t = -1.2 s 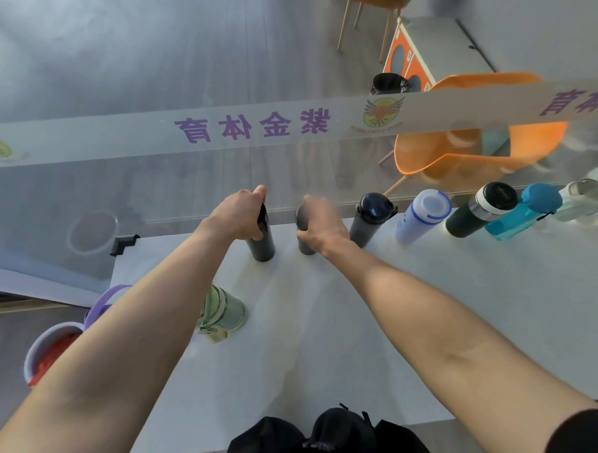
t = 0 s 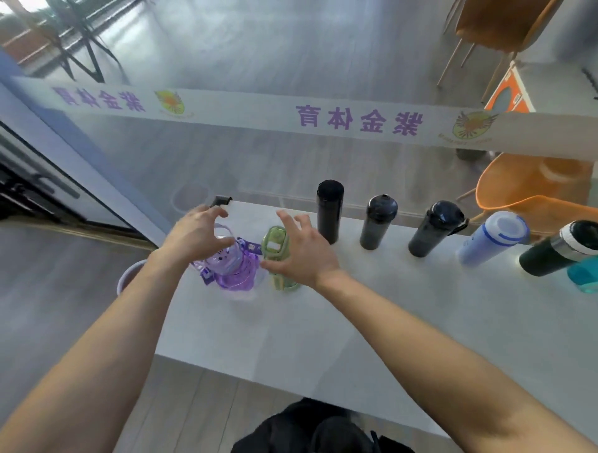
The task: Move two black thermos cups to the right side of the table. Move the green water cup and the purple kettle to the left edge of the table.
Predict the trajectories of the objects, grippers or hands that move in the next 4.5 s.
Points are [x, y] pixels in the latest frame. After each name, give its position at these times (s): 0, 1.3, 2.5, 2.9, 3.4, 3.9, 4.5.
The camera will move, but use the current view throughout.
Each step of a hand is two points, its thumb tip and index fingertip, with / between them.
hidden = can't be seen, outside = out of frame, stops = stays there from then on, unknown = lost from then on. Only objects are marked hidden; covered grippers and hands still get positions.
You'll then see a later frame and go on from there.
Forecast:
green water bottle: [279, 257] [279, 202] stops
purple kettle with strap: [231, 263] [231, 263] [223, 261] [221, 247] [228, 214] [231, 209] [232, 210]
left hand: [236, 240]/[227, 216] [226, 221]/[229, 204] [245, 272]/[231, 237] [226, 261]/[233, 223] [232, 229]/[245, 192] [230, 222]/[246, 192] [232, 222]/[247, 191]
right hand: [260, 261]/[281, 211] [267, 192]/[282, 168] [275, 290]/[289, 276] [271, 288]/[284, 271] [269, 277]/[279, 265] [266, 276]/[277, 265] [273, 279]/[283, 268]

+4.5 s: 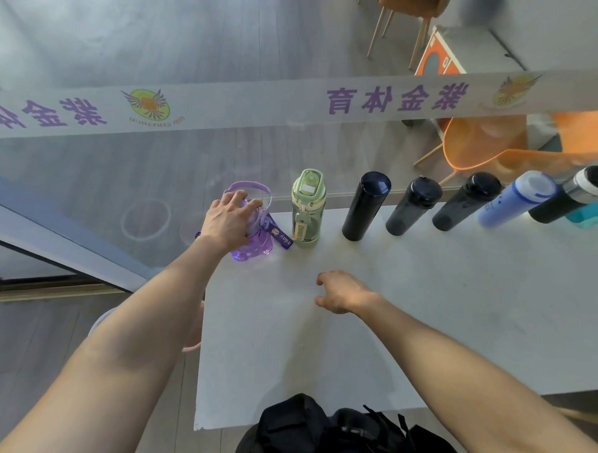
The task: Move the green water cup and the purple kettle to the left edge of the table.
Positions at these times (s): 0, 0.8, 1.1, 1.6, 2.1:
green water bottle: [307, 206] [307, 206] [314, 207] [319, 209] [323, 208]
purple kettle with strap: [249, 230] [239, 221] stops
left hand: [249, 243]/[258, 203] [320, 219]/[313, 159] [321, 214]/[317, 166] [324, 216]/[313, 172] [328, 221]/[306, 163]
right hand: [318, 295]/[320, 279] [344, 299]/[346, 287] [354, 302]/[358, 288] [385, 306]/[383, 289] [411, 309]/[408, 291]

